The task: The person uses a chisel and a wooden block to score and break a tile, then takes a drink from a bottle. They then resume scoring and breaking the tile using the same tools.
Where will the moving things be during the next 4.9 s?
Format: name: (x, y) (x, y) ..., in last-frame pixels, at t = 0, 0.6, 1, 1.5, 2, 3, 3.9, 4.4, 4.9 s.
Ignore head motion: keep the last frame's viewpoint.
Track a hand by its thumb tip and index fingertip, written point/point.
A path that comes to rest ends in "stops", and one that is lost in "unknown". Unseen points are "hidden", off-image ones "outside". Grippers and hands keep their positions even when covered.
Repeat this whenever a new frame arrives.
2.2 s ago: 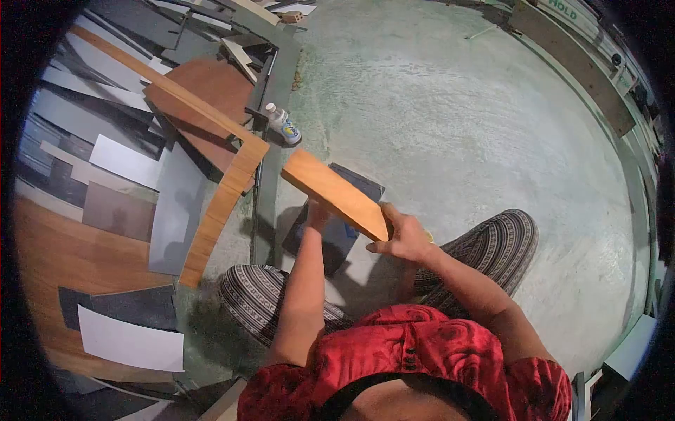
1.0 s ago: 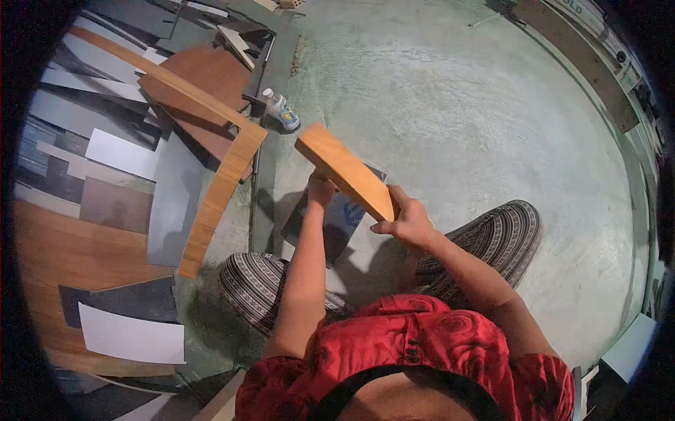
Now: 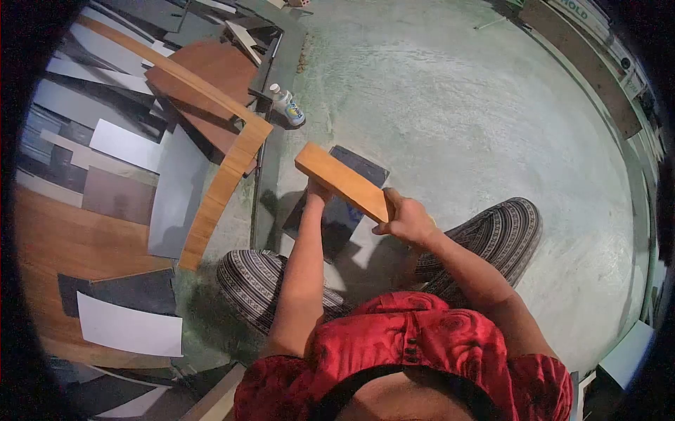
orange wooden block: (344, 183) (347, 170) (336, 173) (339, 178) (337, 164) (373, 176) (365, 167) (334, 160) (336, 176)
wooden-handled chisel: (327, 173) (324, 176) (322, 177) (319, 178) (317, 179) (318, 175) (311, 177) stops
left hand: (336, 173)/(333, 165) (335, 177)/(330, 169) (327, 176)/(325, 168) (327, 174)/(326, 169) (319, 172)/(322, 168) (333, 178)/(324, 175) (329, 179)/(320, 179) (330, 182)/(320, 175) (318, 174)/(319, 168)
right hand: (378, 232)/(386, 194) (376, 222)/(383, 187) (370, 219)/(375, 186) (372, 220)/(376, 192) (370, 215)/(374, 180) (377, 200)/(386, 192) (372, 196)/(381, 184) (363, 211)/(369, 176) (367, 220)/(371, 187)

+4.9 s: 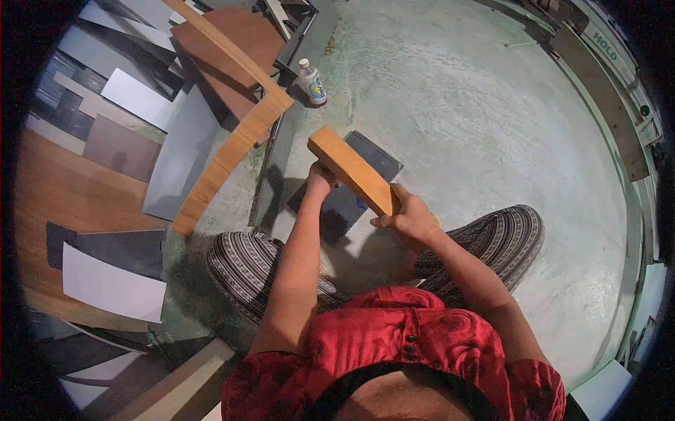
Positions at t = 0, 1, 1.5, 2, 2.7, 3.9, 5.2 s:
orange wooden block: (353, 172) (344, 156) (345, 154) (341, 153) (339, 165) (420, 179) (420, 179)
wooden-handled chisel: (326, 165) (322, 166) (323, 166) (321, 167) hidden (384, 193) (372, 209)
left hand: (333, 162)/(335, 155) (339, 170)/(331, 162) (339, 168)/(336, 164) (334, 163)/(332, 160) (328, 163)/(328, 163) (375, 196)/(367, 170) (455, 343)/(468, 322)
right hand: (378, 225)/(388, 189) (372, 211)/(381, 172) (371, 209)/(379, 175) (373, 208)/(379, 170) (372, 209)/(376, 181) (386, 184)/(384, 185) (389, 224)/(397, 218)

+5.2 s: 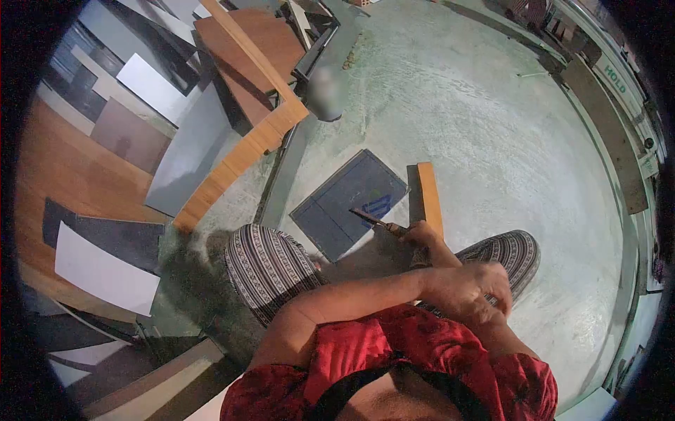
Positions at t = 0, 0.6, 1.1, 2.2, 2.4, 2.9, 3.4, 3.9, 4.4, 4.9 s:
left hand: (495, 331)/(497, 318) (497, 343)/(504, 328) (494, 350)/(504, 335) (494, 361)/(505, 333) (492, 353)/(496, 333) (486, 355)/(502, 328) (490, 358)/(501, 335) (492, 340)/(497, 319) (500, 336)/(503, 322) (507, 341)/(508, 328)

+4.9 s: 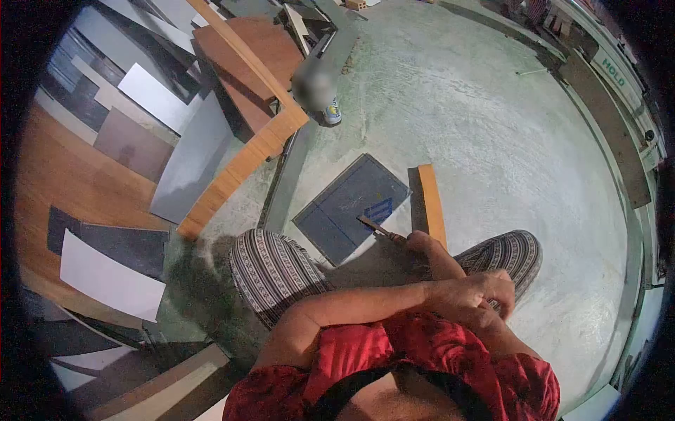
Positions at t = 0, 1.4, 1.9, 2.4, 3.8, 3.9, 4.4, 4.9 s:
wooden-handled chisel: (388, 233) (388, 234) (394, 225) (402, 213) (425, 226) (424, 227) (429, 225) (436, 223)
dark gray tile with blue logo: (351, 208) (351, 208) (351, 208) (351, 208) (354, 210) (353, 207) (351, 190) (361, 173)
left hand: (498, 336)/(502, 323) (500, 339)/(501, 328) (499, 341)/(502, 329) (348, 156)/(351, 157) (318, 228)/(318, 234) (319, 227)/(319, 231) (323, 182)/(325, 182) (361, 149)/(354, 154)
right hand: (410, 250)/(408, 248) (405, 253)/(409, 247) (405, 251)/(408, 248) (412, 226)/(408, 220) (447, 229)/(443, 219) (447, 229)/(442, 219) (451, 228)/(446, 219) (454, 228)/(451, 217)

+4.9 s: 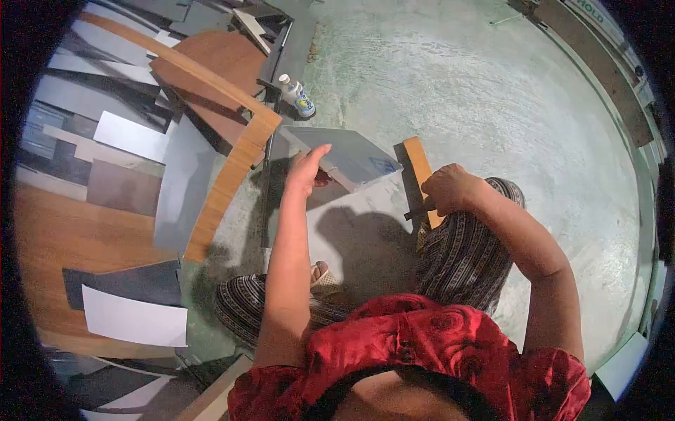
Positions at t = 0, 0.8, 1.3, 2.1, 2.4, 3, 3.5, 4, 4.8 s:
wooden-handled chisel: (423, 208) (429, 198) (427, 201) (429, 200) (428, 203) (425, 203) (420, 206) (407, 206) (398, 206)
dark gray tile with blue logo: (343, 163) (333, 121) (354, 130) (325, 123) (313, 134) (331, 170) (332, 202) (328, 207) (307, 209)
left hand: (327, 147)/(324, 151) (326, 111)/(313, 96) (341, 124)/(338, 109) (295, 122)/(291, 112) (276, 138)/(273, 128) (286, 201)/(286, 183) (301, 240)/(312, 221) (298, 244)/(305, 218) (287, 235)/(264, 208)
right hand: (444, 211)/(439, 198) (449, 194)/(445, 189) (447, 202)/(444, 191) (447, 197)/(447, 191) (445, 200)/(446, 194) (447, 208)/(442, 195) (437, 204)/(438, 198) (430, 206)/(423, 195) (413, 204)/(414, 191)

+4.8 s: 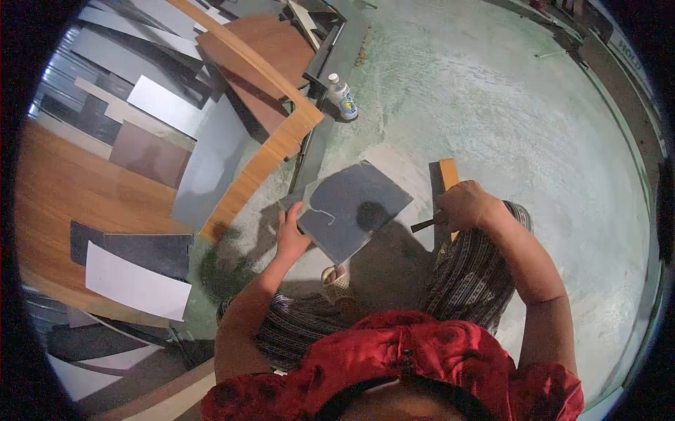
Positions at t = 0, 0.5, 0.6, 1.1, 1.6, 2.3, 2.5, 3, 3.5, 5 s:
wooden-handled chisel: (431, 222) (436, 222) (436, 222) (440, 221) (445, 218) (448, 217) (448, 219) (454, 216) (456, 217) (429, 216)
dark gray tile with blue logo: (351, 210) (354, 206) (356, 206) (361, 210) (353, 213) (355, 218) (376, 211) stops
left hand: (316, 231)/(298, 201) (316, 224)/(303, 199) (314, 226)/(302, 201) (306, 224)/(294, 200) (301, 216)/(295, 212) (310, 247)/(304, 231) (340, 254)/(328, 237) (336, 249)/(323, 238) (318, 225)/(307, 218) (435, 224)/(434, 200)
right hand: (446, 223)/(448, 211) (450, 221)/(456, 211) (450, 220)/(457, 211) (458, 224)/(457, 213) (459, 219)/(464, 209) (467, 226)/(464, 207) (465, 224)/(467, 210) (471, 224)/(472, 210) (474, 226)/(476, 211) (444, 225)/(438, 199)

